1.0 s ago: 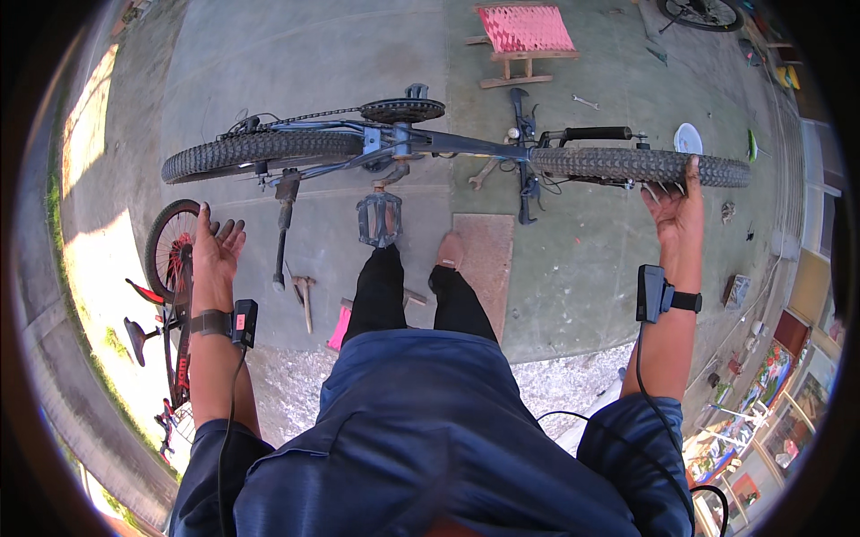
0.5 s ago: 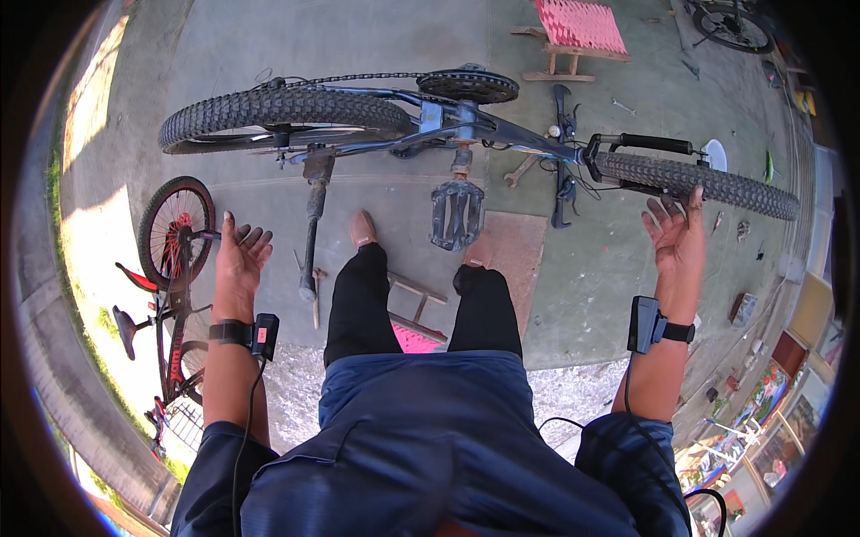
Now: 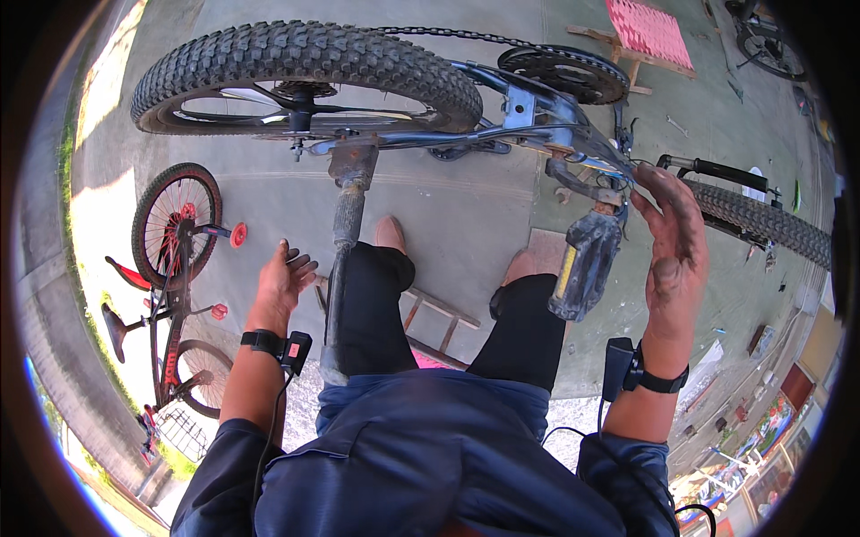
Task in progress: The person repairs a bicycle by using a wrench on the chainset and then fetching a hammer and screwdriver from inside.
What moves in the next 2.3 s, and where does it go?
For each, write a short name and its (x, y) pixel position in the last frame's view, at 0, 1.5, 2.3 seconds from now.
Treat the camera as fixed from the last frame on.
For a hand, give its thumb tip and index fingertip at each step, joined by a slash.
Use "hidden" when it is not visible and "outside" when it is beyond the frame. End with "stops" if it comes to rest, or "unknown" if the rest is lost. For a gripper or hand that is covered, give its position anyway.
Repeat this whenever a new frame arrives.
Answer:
thin metal screwdriver: hidden (310, 274) (330, 279)
left hand: (281, 240)/(298, 250) (307, 287)/(304, 288) (339, 306)/(322, 296)
right hand: (660, 272)/(665, 179) (740, 235)/(755, 190) (654, 241)/(667, 235)

